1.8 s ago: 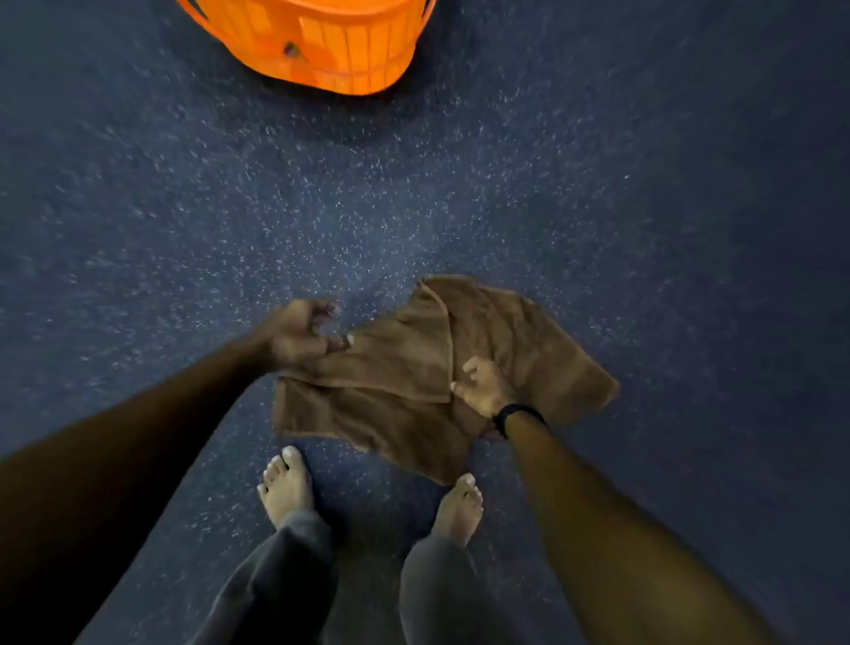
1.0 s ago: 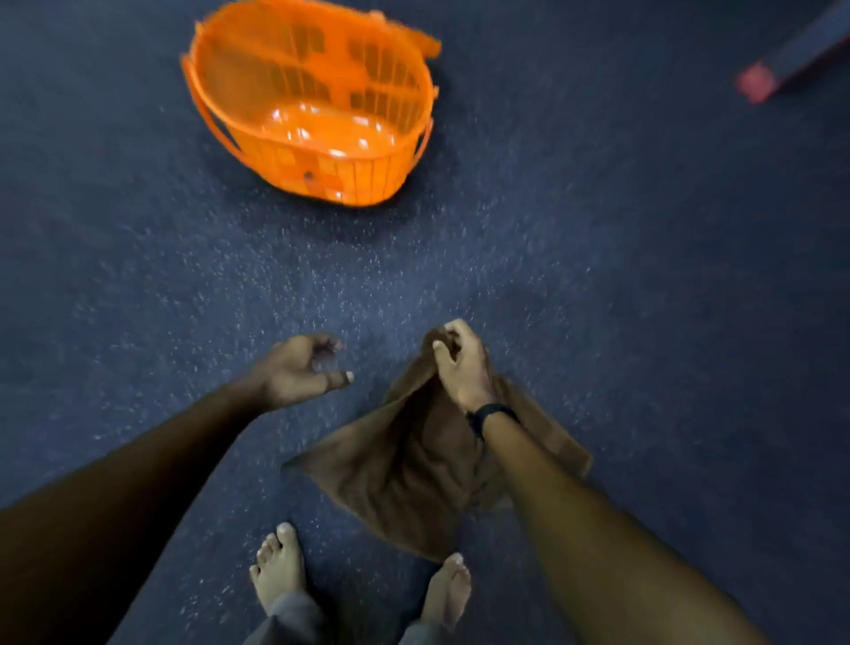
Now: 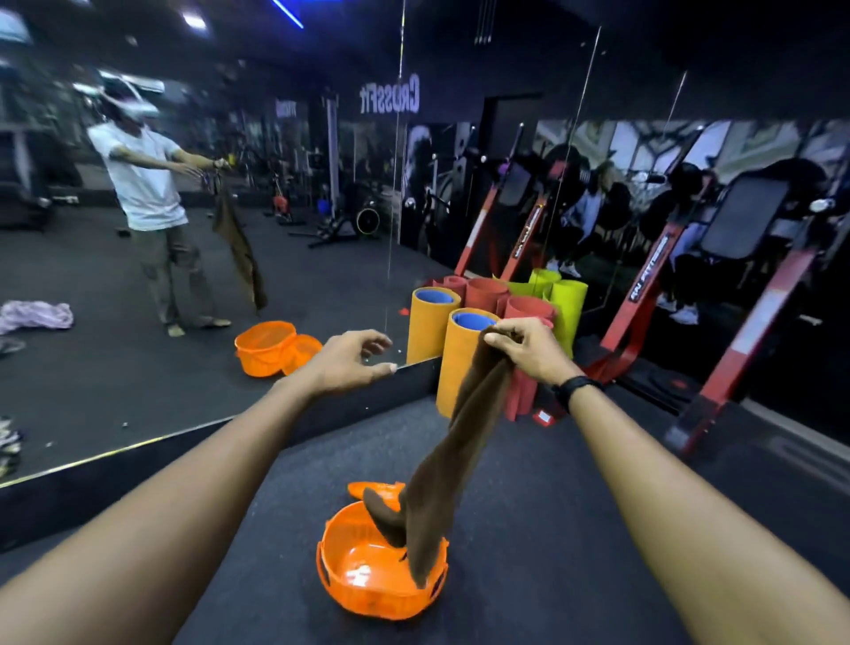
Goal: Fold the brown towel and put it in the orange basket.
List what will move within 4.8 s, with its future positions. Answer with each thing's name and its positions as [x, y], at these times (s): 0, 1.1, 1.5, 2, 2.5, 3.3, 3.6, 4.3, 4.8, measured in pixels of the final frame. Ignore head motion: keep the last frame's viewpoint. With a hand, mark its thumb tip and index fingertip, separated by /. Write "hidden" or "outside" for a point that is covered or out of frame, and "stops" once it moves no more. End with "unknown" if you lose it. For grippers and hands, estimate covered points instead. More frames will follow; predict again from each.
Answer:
brown towel: [445, 472] [419, 360] [382, 326] [380, 344] [412, 363] [389, 340] [375, 335] [382, 335] [392, 332]
left hand: [396, 368]/[391, 346] [414, 267]/[411, 266] [368, 222]/[367, 225] [374, 265]/[368, 266] [403, 297]/[398, 293] [400, 273]/[408, 268] [389, 273]/[394, 267] [362, 269]/[366, 268] [361, 267]/[358, 261]
right hand: [488, 339]/[490, 347] [424, 294]/[428, 286] [433, 337]/[442, 329] [425, 296]/[430, 290] [406, 290]/[405, 290] [408, 290]/[415, 283] [407, 288]/[406, 282] [426, 295]/[440, 301] [435, 278]/[440, 269]

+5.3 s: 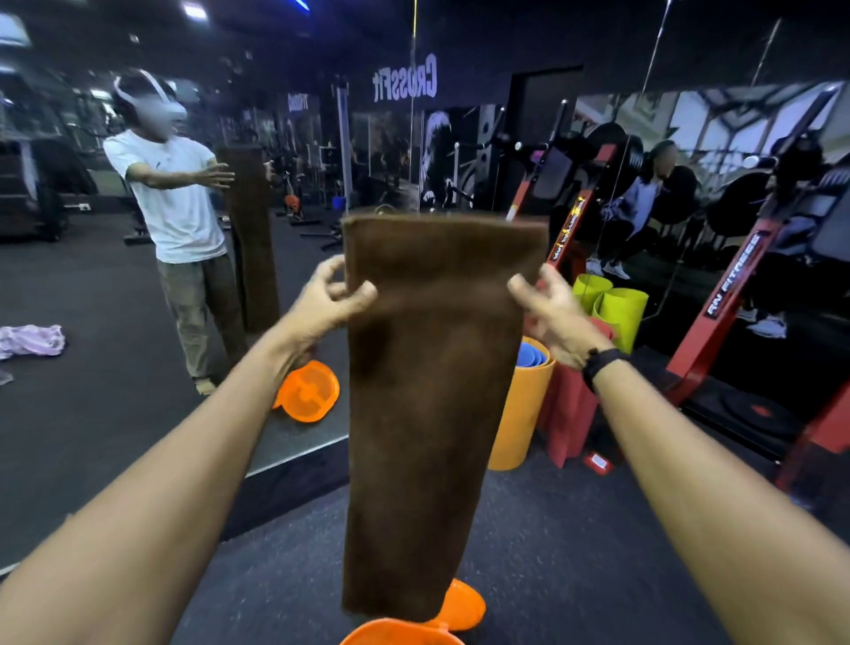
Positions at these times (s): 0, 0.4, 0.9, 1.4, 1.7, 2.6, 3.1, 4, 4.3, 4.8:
brown towel: [428, 406] [426, 461] [435, 453] [422, 444] [416, 472] [420, 459] [424, 488] [413, 436] [418, 432] [417, 411]
left hand: [391, 317]/[382, 300] [393, 365]/[396, 367] [406, 379]/[403, 373] [378, 364]/[373, 352] [369, 360]/[356, 367] [379, 385]/[367, 356] [368, 415]/[353, 412] [348, 361]/[350, 369] [365, 406]/[357, 381] [354, 356]/[350, 354]
right hand: [491, 314]/[491, 297] [477, 371]/[471, 367] [493, 362]/[486, 362] [492, 357]/[488, 355] [488, 357]/[486, 355] [488, 383]/[491, 362] [495, 398]/[500, 395] [482, 362]/[475, 362] [473, 407]/[473, 375] [467, 385]/[464, 370]

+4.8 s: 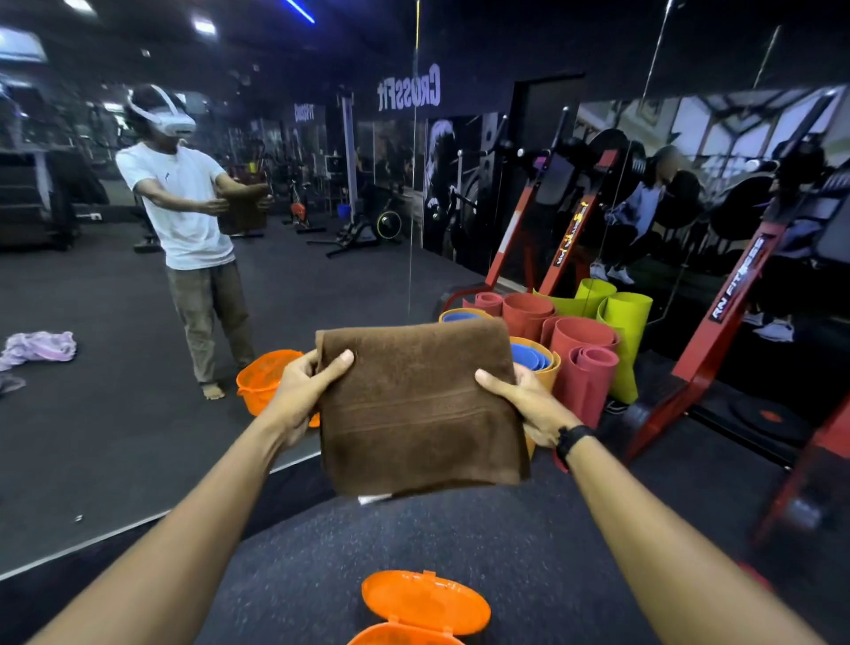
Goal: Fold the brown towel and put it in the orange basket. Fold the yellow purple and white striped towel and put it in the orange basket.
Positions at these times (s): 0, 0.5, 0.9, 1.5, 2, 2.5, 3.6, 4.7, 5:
brown towel: [420, 408] [418, 417] [445, 503] outside outside outside hidden hidden hidden
left hand: [358, 355]/[355, 354] [313, 366]/[308, 374] [351, 490]/[341, 474] [366, 637]/[361, 621] outside/[367, 639] [395, 528]/[386, 506] [372, 227]/[362, 194] unknown
right hand: [468, 383]/[465, 370] [447, 385]/[449, 363] [447, 477]/[450, 459] outside/[452, 631] outside/[447, 627] [439, 511]/[451, 487] [436, 211]/[458, 171] outside unknown

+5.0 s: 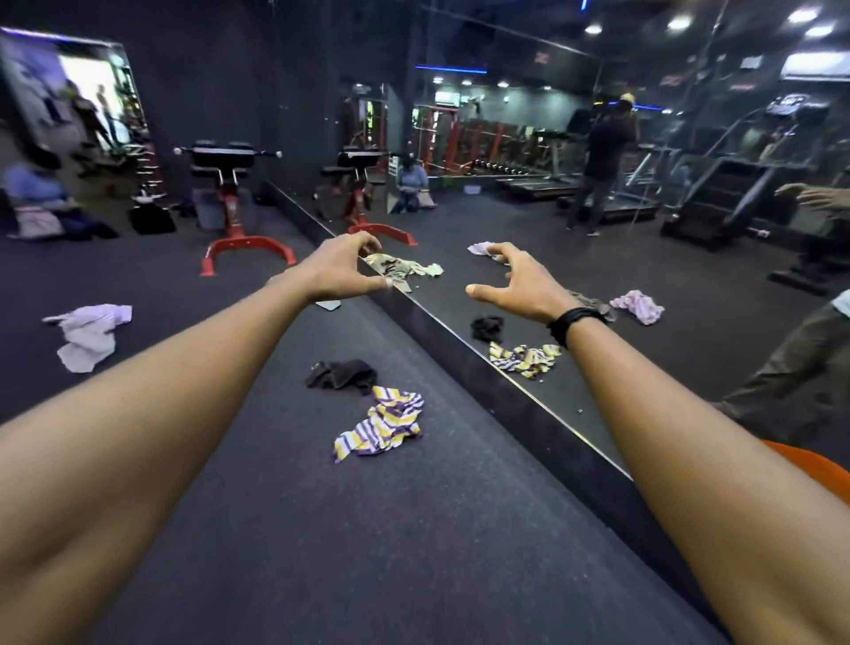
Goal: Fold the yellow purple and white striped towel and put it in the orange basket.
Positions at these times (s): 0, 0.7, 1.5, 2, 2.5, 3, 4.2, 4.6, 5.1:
yellow, purple and white striped towel: [382, 424] [382, 424] [382, 424] [382, 424] [382, 424] [382, 424] [400, 262] [419, 230] [454, 243]
left hand: [388, 281]/[378, 250] [316, 234]/[307, 214] [320, 229]/[312, 220] [319, 250]/[311, 245] [320, 332]/[315, 330] [328, 410]/[326, 409] [370, 219]/[370, 221] [380, 177]/[381, 169] [432, 174]/[442, 165]
right hand: [463, 291]/[483, 253] [377, 225]/[393, 200] [372, 221]/[378, 211] [362, 250]/[369, 247] [351, 350]/[357, 349] [357, 435]/[359, 430] [403, 223]/[405, 223] [423, 169]/[425, 170] [478, 144]/[478, 151]

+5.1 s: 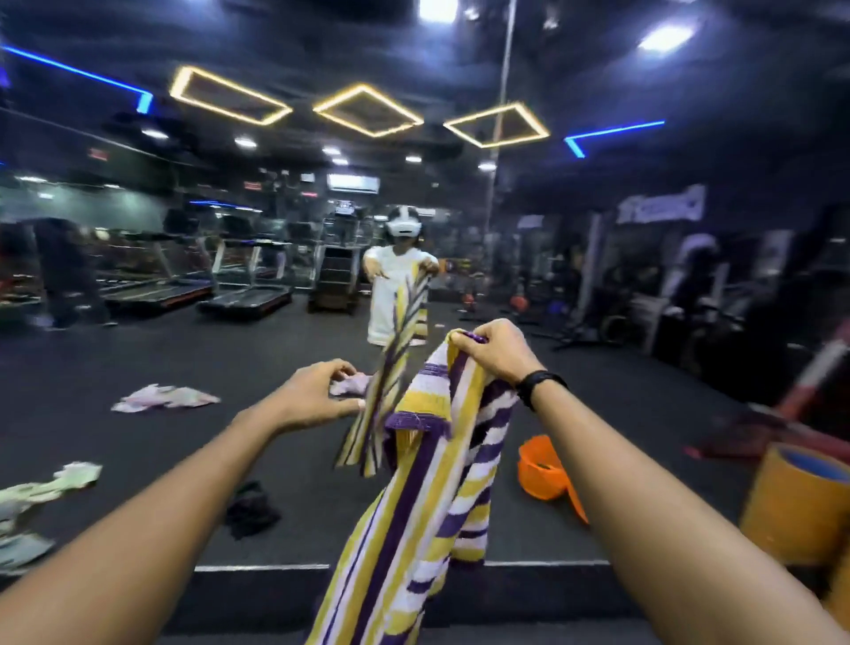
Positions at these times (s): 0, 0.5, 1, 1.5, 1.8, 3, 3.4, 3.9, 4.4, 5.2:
yellow, purple and white striped towel: [418, 492] outside outside outside outside outside outside outside outside outside
left hand: [366, 406]/[356, 378] [780, 473]/[743, 429] outside outside outside outside outside outside outside outside
right hand: [453, 337]/[491, 353] outside outside outside outside outside outside outside outside outside

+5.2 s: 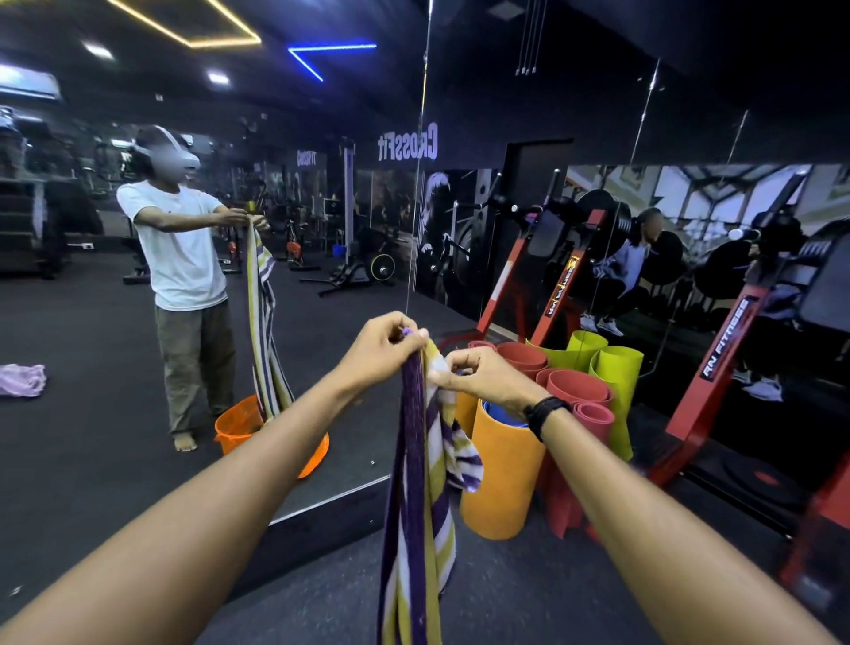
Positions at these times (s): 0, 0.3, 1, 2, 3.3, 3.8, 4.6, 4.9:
yellow, purple and white striped towel: [422, 499] [403, 478] [402, 478] [457, 456] [405, 480] [403, 497] [407, 484] [411, 469]
left hand: [425, 333]/[417, 343] [376, 288]/[374, 293] [300, 288]/[304, 293] [430, 394]/[422, 393] [388, 368]/[387, 369] [376, 369]/[370, 363] [354, 341]/[351, 337] [359, 363]/[359, 337]
right hand: [427, 374]/[441, 388] [448, 437]/[465, 432] [515, 328]/[527, 344] [510, 381]/[506, 374] [496, 370]/[487, 371] [480, 363]/[478, 365] [500, 364]/[496, 359] [502, 345]/[500, 342]

